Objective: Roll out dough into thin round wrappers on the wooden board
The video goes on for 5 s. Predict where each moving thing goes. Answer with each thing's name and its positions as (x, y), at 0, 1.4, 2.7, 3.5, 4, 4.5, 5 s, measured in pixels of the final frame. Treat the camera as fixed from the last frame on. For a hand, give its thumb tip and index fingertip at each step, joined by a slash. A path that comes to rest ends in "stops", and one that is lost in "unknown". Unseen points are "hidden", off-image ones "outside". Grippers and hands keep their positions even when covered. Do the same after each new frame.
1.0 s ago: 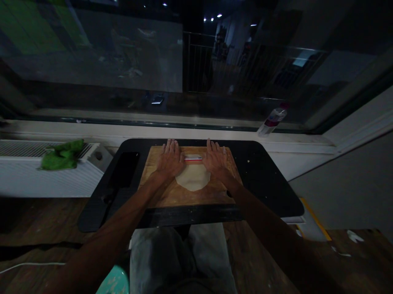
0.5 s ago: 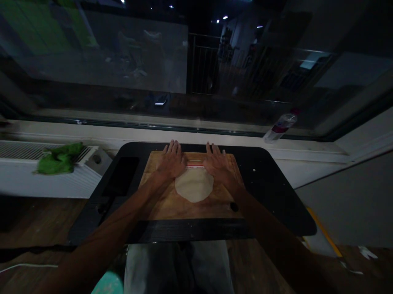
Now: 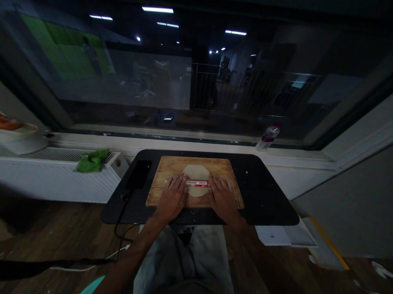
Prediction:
wooden rolling pin with red and white label: (198, 184) (211, 167) (198, 189) (200, 179) (199, 171) (200, 177) (198, 168)
left hand: (185, 188)/(188, 177) (192, 170)/(190, 170) (183, 174)/(187, 174) (186, 164)/(187, 159) (189, 160)/(189, 154) (187, 168)/(188, 162) (189, 154)/(188, 150)
right hand: (210, 188)/(207, 176) (223, 178)/(221, 169) (213, 189)/(210, 184) (215, 170)/(214, 159) (211, 165)/(211, 153) (212, 168)/(213, 159) (208, 154)/(209, 148)

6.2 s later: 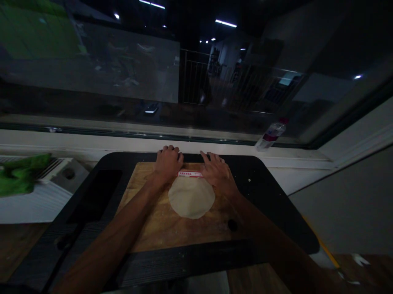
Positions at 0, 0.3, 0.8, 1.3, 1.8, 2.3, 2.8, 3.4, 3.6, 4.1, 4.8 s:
left hand: (180, 153)/(179, 154) (184, 155)/(183, 158) (185, 156)/(183, 159) (185, 155)/(183, 158) (186, 156)/(184, 159) (187, 157)/(184, 161) (185, 158)/(182, 162) (184, 158)/(180, 163) (184, 158)/(181, 163) (180, 155)/(177, 160) (174, 145)/(174, 162)
right hand: (202, 163)/(201, 152) (203, 170)/(201, 158) (202, 164)/(200, 154) (199, 172)/(201, 163) (202, 169)/(198, 159) (201, 169)/(196, 161) (205, 162)/(205, 166) (206, 163)/(205, 169) (206, 164)/(205, 168) (208, 164)/(207, 170) (209, 162)/(209, 170)

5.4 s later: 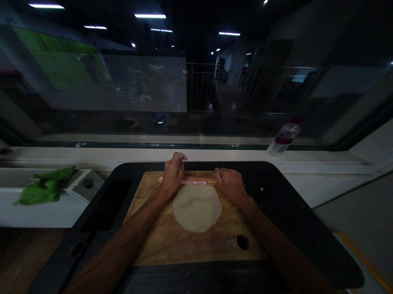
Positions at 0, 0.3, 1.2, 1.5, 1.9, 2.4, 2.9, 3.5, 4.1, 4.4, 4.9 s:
wooden rolling pin with red and white label: (197, 181) (198, 181) (198, 181) (197, 182) (197, 182) (199, 215) (201, 206) (198, 219) (200, 207) (199, 219) (201, 211)
left hand: (182, 156)/(185, 160) (183, 155)/(182, 172) (179, 154)/(179, 172) (181, 156)/(183, 162) (176, 176)/(179, 171) (178, 212)/(183, 200) (182, 200)/(186, 188) (181, 225)/(183, 203) (185, 201)/(184, 189) (182, 215)/(184, 201) (185, 203)/(186, 193)
right hand: (216, 169)/(217, 177) (216, 169)/(217, 178) (216, 169)/(216, 177) (216, 171)/(216, 178) (219, 176)/(214, 176) (226, 221)/(219, 200) (216, 197)/(212, 190) (219, 221)/(216, 204) (215, 194)/(214, 186) (219, 217)/(216, 200) (217, 204)/(215, 191)

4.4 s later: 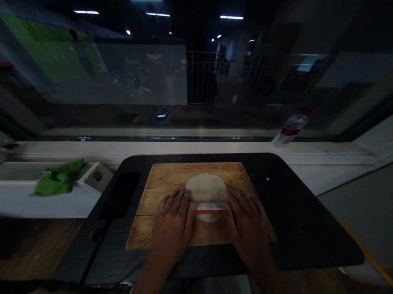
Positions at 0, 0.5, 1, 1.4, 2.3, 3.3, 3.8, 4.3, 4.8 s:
wooden rolling pin with red and white label: (208, 208) (209, 201) (211, 214) (209, 205) (208, 204) (207, 198) (208, 201) (208, 200) (207, 204)
left hand: (192, 205)/(192, 192) (194, 194)/(194, 184) (193, 202)/(195, 193) (195, 201)/(197, 191) (196, 202)/(198, 192) (197, 201)/(196, 189) (198, 202)/(198, 188) stops
right hand: (227, 206)/(224, 190) (225, 194)/(222, 182) (233, 227)/(227, 205) (228, 194)/(224, 180) (226, 190)/(224, 181) (222, 179)/(220, 173) (226, 198)/(222, 187) (225, 190)/(220, 183) (226, 207)/(222, 193)

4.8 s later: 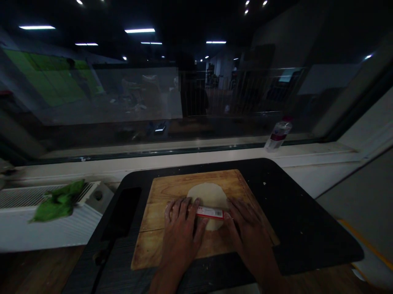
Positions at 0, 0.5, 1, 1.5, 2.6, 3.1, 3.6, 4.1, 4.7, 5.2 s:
wooden rolling pin with red and white label: (209, 213) (208, 210) (209, 213) (207, 209) (206, 200) (204, 197) (206, 210) (205, 208) stops
right hand: (228, 215)/(223, 201) (224, 193)/(219, 188) (229, 213)/(223, 198) (223, 191)/(218, 181) (208, 177)/(208, 170) (202, 173)/(204, 169) (221, 205)/(220, 189) (211, 213)/(214, 191) (206, 210)/(210, 193) (206, 210)/(210, 192)

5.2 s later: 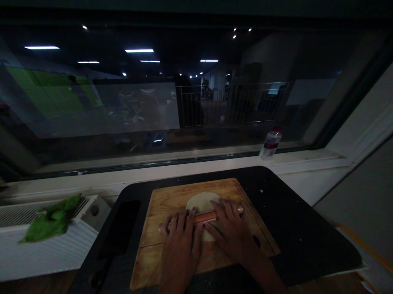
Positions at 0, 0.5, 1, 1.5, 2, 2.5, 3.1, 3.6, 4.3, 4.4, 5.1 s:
right hand: (206, 222)/(209, 203) (204, 219)/(208, 201) (207, 221)/(209, 203) (205, 222)/(207, 202) (203, 221)/(205, 201) (207, 225)/(208, 204) (201, 219)/(204, 200) (207, 233)/(208, 206) (201, 219)/(202, 199) (203, 223)/(204, 201) (205, 225)/(205, 203)

